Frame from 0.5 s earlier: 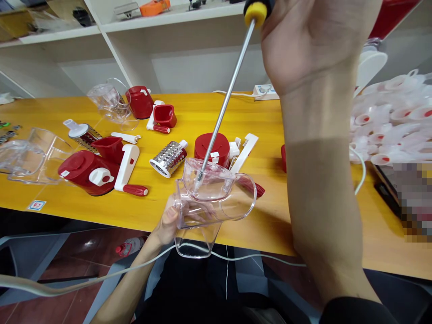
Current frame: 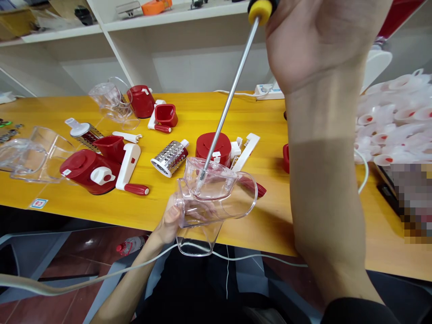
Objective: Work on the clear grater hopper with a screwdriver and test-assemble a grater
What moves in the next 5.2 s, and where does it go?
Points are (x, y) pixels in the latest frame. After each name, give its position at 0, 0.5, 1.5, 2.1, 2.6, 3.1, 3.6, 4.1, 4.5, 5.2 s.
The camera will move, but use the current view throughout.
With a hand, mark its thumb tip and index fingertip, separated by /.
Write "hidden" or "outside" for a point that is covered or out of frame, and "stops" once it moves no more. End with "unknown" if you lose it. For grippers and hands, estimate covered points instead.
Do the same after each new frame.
clear plastic grater hopper: (211, 202) (212, 200) (189, 207) (185, 201) (186, 198) (186, 194) (193, 192) (193, 195) (193, 195) (187, 178)
black and yellow screwdriver: hidden hidden hidden (342, 184) (307, 195) (283, 175) (274, 172) (278, 175) stops
left hand: (172, 211)/(210, 206) (174, 206)/(208, 189) (198, 241)/(191, 180) (188, 230)/(191, 186) (188, 224)/(188, 184) (192, 223)/(187, 188) (196, 224)/(194, 187) (178, 226)/(174, 186) (165, 185)/(172, 139) (176, 162)/(175, 148)

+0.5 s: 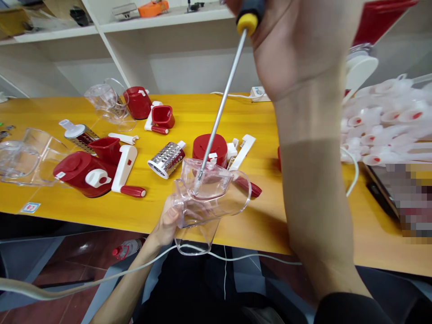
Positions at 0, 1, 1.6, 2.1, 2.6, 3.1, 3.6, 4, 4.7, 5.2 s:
clear plastic grater hopper: (207, 201) (184, 208) (180, 202) (181, 200) (181, 195) (188, 193) (188, 196) (188, 196) (182, 179) (187, 179)
black and yellow screwdriver: hidden hidden (331, 183) (299, 195) (277, 175) (268, 173) (272, 175) stops
metal grater drum with white cap: (167, 159) (167, 159) (167, 159) (167, 159) (167, 159) (167, 159) (167, 159) (167, 159) (165, 161) (189, 106)
left hand: (169, 208)/(204, 190) (194, 243)/(186, 181) (184, 232)/(186, 187) (183, 225)/(183, 186) (188, 225)/(182, 189) (192, 225)/(190, 188) (174, 228)/(170, 188) (161, 187)/(167, 141) (171, 163)/(170, 149) (200, 115)/(189, 95)

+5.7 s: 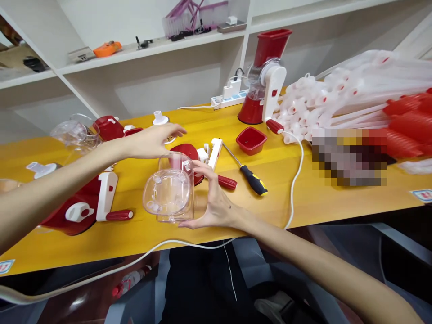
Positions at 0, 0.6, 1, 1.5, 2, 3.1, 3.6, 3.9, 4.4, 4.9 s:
clear plastic grater hopper: (170, 189) (179, 193) (180, 192) (182, 191) (174, 162) (175, 131) stops
metal grater drum with white cap: (162, 127) (162, 127) (162, 127) (162, 127) (155, 133) (158, 135) stops
red grater base with white knob: (187, 160) (187, 148) (187, 133) (184, 126) stops
white crank with red grip: (214, 158) (214, 158) (214, 158) (214, 158) (214, 158) (214, 158) (213, 155) (210, 146) (213, 154) (208, 152)
red square food pusher: (251, 141) (251, 141) (251, 141) (251, 141) (251, 141) (251, 141) (251, 141) (251, 141) (249, 143) (226, 131)
left hand: (181, 151)/(181, 130) (189, 151)/(195, 135) (189, 127)/(195, 118) (187, 115)/(187, 103) (156, 131)/(154, 117) (148, 99)/(154, 91) (202, 169)/(198, 164) (205, 161)/(204, 159) (205, 162)/(200, 159) (201, 162)/(196, 155)
right hand: (179, 231)/(193, 172) (187, 231)/(201, 177) (187, 232)/(200, 178) (186, 231)/(199, 176) (175, 191)/(191, 137) (214, 169)/(224, 154) (201, 180)/(209, 158) (199, 172)/(207, 155) (234, 151)/(248, 129) (213, 141)/(225, 119)

